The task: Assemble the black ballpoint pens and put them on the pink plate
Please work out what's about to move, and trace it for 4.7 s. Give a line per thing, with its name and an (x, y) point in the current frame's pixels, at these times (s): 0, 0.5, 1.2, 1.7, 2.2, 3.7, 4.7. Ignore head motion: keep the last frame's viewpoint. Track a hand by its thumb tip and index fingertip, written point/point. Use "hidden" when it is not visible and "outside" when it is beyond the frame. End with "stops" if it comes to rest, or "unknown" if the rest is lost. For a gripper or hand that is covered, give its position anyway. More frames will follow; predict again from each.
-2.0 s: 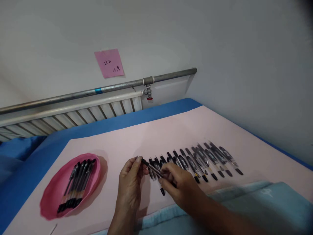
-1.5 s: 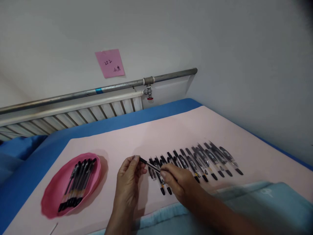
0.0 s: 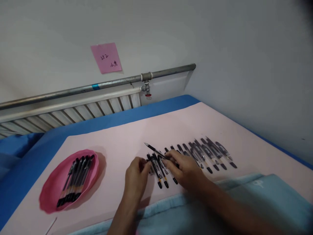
black ballpoint pen: (160, 154) (157, 159) (147, 164) (103, 154) (68, 177) (67, 182) (67, 182)
black ballpoint pen: (155, 171) (155, 171) (155, 171) (155, 171) (155, 171) (152, 164) (155, 168)
thin black ink refill: hidden hidden hidden hidden hidden (149, 166) (127, 154)
clear and black pen cap: (150, 167) (137, 161) (134, 155) (93, 144) hidden hidden hidden
left hand: (150, 161)/(149, 164) (140, 164)/(137, 165) (140, 156)/(137, 156) (100, 152)/(101, 147) (82, 163)/(81, 163) (153, 163)/(153, 168) (132, 158)/(130, 159)
right hand: (165, 160)/(164, 162) (163, 164)/(162, 166) (158, 172)/(158, 175) (154, 174)/(151, 169) (155, 175)/(152, 175) (159, 172)/(154, 165) (162, 175)/(155, 171)

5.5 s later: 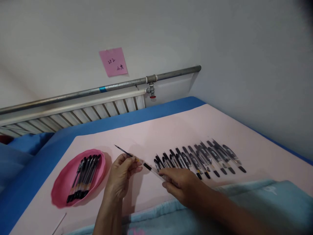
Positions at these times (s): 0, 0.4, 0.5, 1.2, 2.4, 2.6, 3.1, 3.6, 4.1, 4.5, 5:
black ballpoint pen: (158, 175) (159, 175) (159, 175) (159, 174) (168, 158) (169, 157) (168, 158) (162, 165) (161, 169) (161, 171) (159, 173)
left hand: (136, 156)/(132, 158) (136, 156)/(132, 158) (136, 156)/(132, 158) (136, 156)/(132, 158) (157, 171)/(158, 170) (165, 177)/(169, 175) (167, 179)/(165, 184) (144, 160)/(142, 160) (141, 158)/(139, 158) (143, 160)/(142, 159) (143, 157)/(143, 155)
right hand: (168, 183)/(159, 180) (168, 183)/(159, 179) (167, 183)/(158, 178) (167, 180)/(158, 173) (173, 164)/(167, 157) (174, 164)/(167, 157) (174, 165)/(166, 159) (171, 172)/(162, 165) (170, 176)/(161, 170) (169, 177)/(160, 170) (165, 180)/(156, 174)

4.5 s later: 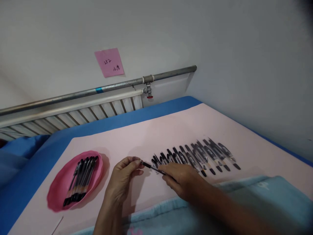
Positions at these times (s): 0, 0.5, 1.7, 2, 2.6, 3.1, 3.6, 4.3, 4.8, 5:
black ballpoint pen: (158, 170) (156, 173) (156, 168) (156, 169) (161, 170) (166, 157) (160, 165) (155, 165) (70, 178) (77, 179)
clear and black pen cap: (155, 165) (155, 165) hidden hidden hidden (155, 165) (134, 157) (145, 156) (72, 162) hidden
left hand: (140, 160)/(139, 160) (140, 157)/(140, 155) (139, 156)/(137, 156) (139, 156)/(137, 156) (145, 157)/(145, 158) (158, 167)/(155, 165) (139, 160)/(136, 159) (155, 162)/(155, 160) (74, 166)/(73, 162) (81, 169)/(81, 169)
right hand: (166, 177)/(157, 170) (162, 180)/(153, 174) (162, 175)/(161, 173) (162, 174)/(161, 175) (161, 174)/(163, 176) (169, 161)/(168, 164) (164, 171)/(163, 172) (161, 173)/(155, 173) (159, 177)/(155, 174) (161, 176)/(156, 174)

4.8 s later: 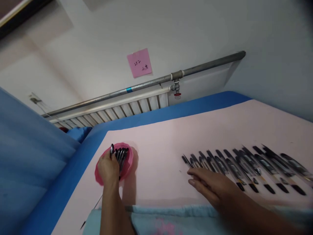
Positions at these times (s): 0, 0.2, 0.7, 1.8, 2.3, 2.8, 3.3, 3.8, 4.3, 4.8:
black ballpoint pen: (191, 170) (191, 170) (196, 174) (205, 154) (201, 156) (190, 169) (189, 174) (189, 175) (189, 176) (200, 164)
thin black ink refill: hidden hidden hidden (186, 179) (175, 179) (158, 153) (155, 152) (155, 152) (157, 153) hidden
left hand: (113, 153)/(112, 150) (117, 157)/(116, 157) (163, 154)/(162, 151) (179, 166)/(177, 167) (176, 171)/(174, 176) (157, 150)/(154, 152) (154, 150)/(151, 149) (154, 149)/(151, 150) (155, 149)/(152, 150) (179, 159)/(179, 152)
right hand: (193, 179)/(187, 175) (195, 179)/(188, 176) (202, 180)/(201, 183) (215, 166)/(204, 155) (214, 168)/(202, 157) (207, 182)/(196, 178) (208, 186)/(196, 182) (208, 185)/(195, 179) (208, 185)/(195, 179) (209, 170)/(204, 169)

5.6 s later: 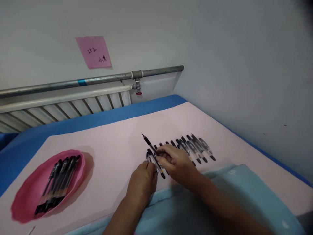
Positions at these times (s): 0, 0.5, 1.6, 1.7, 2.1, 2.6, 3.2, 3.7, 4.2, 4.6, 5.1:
black ballpoint pen: (155, 151) (151, 158) (143, 163) (143, 164) (143, 164) (142, 161) (142, 161) (143, 165) (156, 147) (149, 156) (138, 164)
clear and black pen cap: (149, 158) (149, 158) (149, 158) (149, 158) (149, 158) (149, 158) (149, 158) (149, 158) (148, 158) (129, 159) (119, 153)
small silver pen tip: hidden (135, 156) (126, 156) (126, 155) hidden hidden hidden hidden hidden hidden hidden
left hand: (154, 171)/(156, 171) (134, 157)/(134, 156) (126, 154)/(124, 154) (126, 154)/(125, 154) (126, 153)/(125, 152) (123, 152)/(122, 151) (124, 152)/(123, 152) (128, 153)/(128, 155) (151, 161)/(153, 160) (132, 159)/(130, 155) (122, 153)/(119, 150)
right hand: (160, 156)/(157, 156) (160, 161)/(155, 163) (153, 167)/(148, 168) (152, 169)/(146, 170) (148, 171)/(146, 165) (151, 166)/(148, 168) (149, 166)/(147, 167) (147, 171)/(145, 170) (158, 150)/(157, 150) (154, 160)/(151, 160) (149, 170)/(146, 171)

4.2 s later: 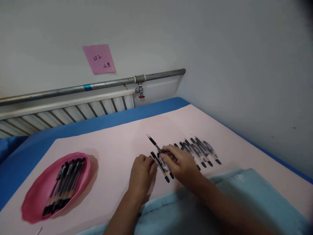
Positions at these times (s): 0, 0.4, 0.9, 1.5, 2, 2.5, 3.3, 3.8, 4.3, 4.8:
black ballpoint pen: (160, 150) (153, 159) (142, 167) (146, 167) (51, 182) (51, 183) (55, 189) stops
clear pen barrel with black grip: hidden (157, 164) (157, 164) (157, 164) (157, 164) (157, 164) (158, 157) (158, 153) (156, 155) (149, 165)
thin black ink refill: hidden hidden hidden hidden hidden hidden (152, 180) (151, 186) (134, 175) (118, 157)
clear and black pen cap: (152, 161) (133, 162) (123, 156) (134, 153) hidden hidden hidden hidden hidden hidden
left hand: (155, 164)/(157, 163) (136, 162)/(134, 158) (126, 156)/(124, 153) (144, 160)/(146, 156) (53, 174)/(54, 171) (65, 167)/(63, 167) (143, 164)/(145, 162) (147, 172)/(142, 181) (136, 169)/(133, 175) (122, 157)/(121, 160)
right hand: (162, 154)/(161, 153) (158, 164)/(155, 163) (153, 173)/(150, 174) (148, 171)/(145, 172) (148, 176)/(145, 177) (166, 154)/(163, 156) (167, 165)/(161, 162) (168, 162)/(162, 160) (167, 163)/(159, 159) (162, 174)/(155, 172)

